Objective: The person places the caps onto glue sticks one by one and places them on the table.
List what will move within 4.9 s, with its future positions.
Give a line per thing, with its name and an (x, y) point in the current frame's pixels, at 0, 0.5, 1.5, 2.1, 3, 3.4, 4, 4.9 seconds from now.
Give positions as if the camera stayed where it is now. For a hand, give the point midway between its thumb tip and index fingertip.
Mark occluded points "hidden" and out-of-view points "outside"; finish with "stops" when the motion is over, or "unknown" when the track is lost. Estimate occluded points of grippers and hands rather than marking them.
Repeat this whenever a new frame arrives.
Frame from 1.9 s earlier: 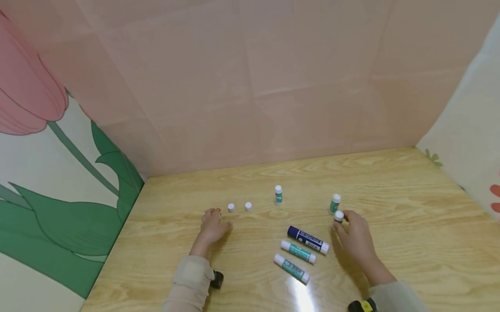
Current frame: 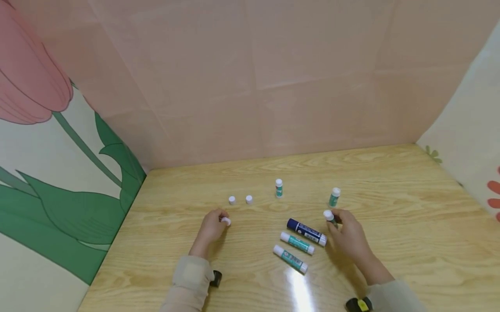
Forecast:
small white cap: (227, 221) (230, 222) (242, 227) (247, 229) (254, 230) (255, 232) (261, 232) (265, 234)
green and white glue stick: (332, 220) (329, 222) (320, 227) (311, 234) (302, 236) (300, 238) (297, 240) (295, 241)
left hand: (241, 219) (242, 220) (254, 225) (259, 226) (266, 228) (267, 228) (273, 230) (277, 233)
right hand: (343, 217) (339, 221) (330, 226) (321, 233) (312, 236) (310, 237) (305, 240) (303, 240)

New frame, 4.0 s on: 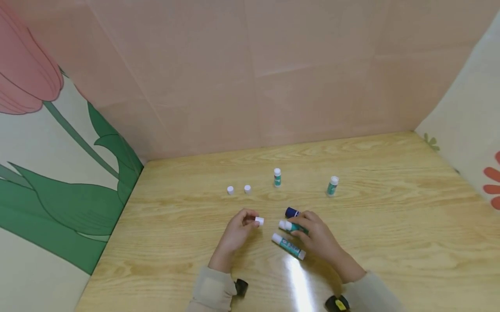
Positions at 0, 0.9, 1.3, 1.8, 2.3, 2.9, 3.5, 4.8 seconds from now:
small white cap: (259, 221) (263, 223) (266, 223) (268, 224) (271, 226) (274, 227) (275, 228) (279, 229)
left hand: (271, 218) (276, 221) (278, 221) (280, 222) (282, 224) (285, 226) (287, 225) (290, 228)

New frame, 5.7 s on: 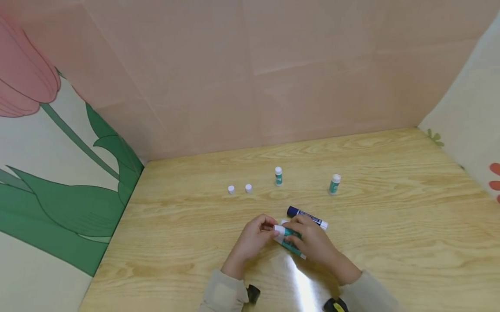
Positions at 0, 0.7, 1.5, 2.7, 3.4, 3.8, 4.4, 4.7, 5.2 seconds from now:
small white cap: (279, 230) (280, 230) (279, 229) (308, 210) (318, 207) (322, 208) (324, 210) stops
green and white glue stick: (291, 233) (291, 233) (290, 233) (318, 216) (327, 215) (330, 216) (332, 218) stops
left hand: (291, 228) (292, 228) (291, 227) (285, 224) (282, 223) (276, 220) (268, 217) (266, 215) (262, 212)
right hand: (298, 233) (297, 233) (297, 233) (327, 215) (335, 214) (339, 214) (341, 216) stops

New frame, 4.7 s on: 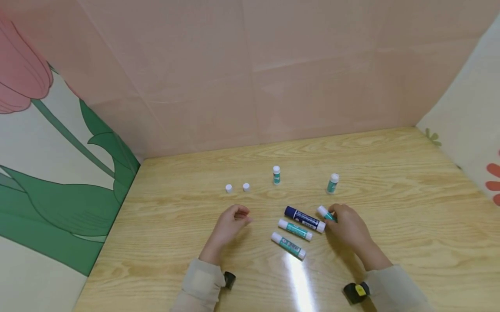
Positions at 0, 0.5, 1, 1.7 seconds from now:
left hand: (263, 214) (259, 212) (257, 208) (252, 200)
right hand: (341, 217) (342, 218) (341, 218) (343, 200)

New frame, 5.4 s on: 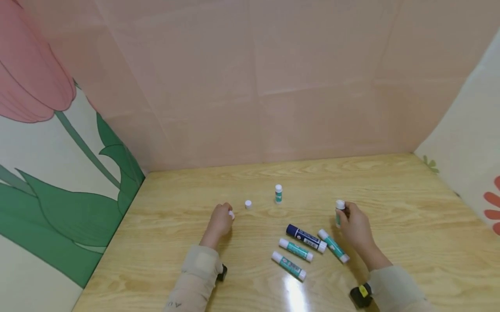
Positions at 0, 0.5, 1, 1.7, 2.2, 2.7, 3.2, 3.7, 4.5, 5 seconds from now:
small white cap: (231, 214) (234, 215) (237, 219) (244, 221) (245, 221) (245, 222) (248, 222) (251, 223) (254, 225) (256, 227)
green and white glue stick: (340, 213) (338, 215) (336, 216) (335, 217) (331, 218) (329, 221) (326, 223) (322, 225) (318, 228) (316, 229)
left hand: (244, 212) (247, 213) (249, 216) (255, 218) (256, 218) (258, 218) (259, 220) (263, 221) (265, 222) (267, 223)
right hand: (355, 206) (353, 208) (348, 211) (343, 214) (339, 217) (337, 219) (334, 222) (330, 225) (326, 227) (323, 229)

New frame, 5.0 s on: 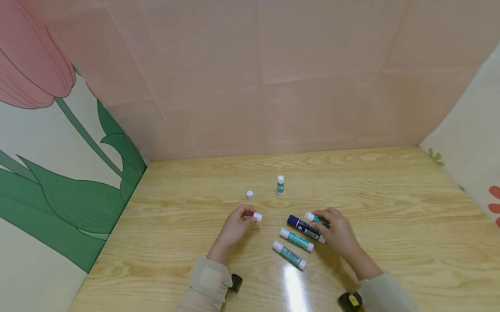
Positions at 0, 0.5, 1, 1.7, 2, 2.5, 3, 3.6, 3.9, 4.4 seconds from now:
small white cap: (257, 217) (259, 218) (262, 220) (265, 221) (267, 222) (269, 223) (270, 224) (271, 224) stops
green and white glue stick: (317, 220) (312, 221) (309, 222) (307, 225) (306, 226) (304, 227) (303, 228) (303, 229) stops
left hand: (269, 214) (271, 215) (273, 216) (277, 218) (278, 219) (280, 221) (281, 221) (283, 222) stops
right hand: (325, 220) (320, 221) (318, 223) (315, 226) (314, 227) (312, 229) (311, 230) (310, 230) stops

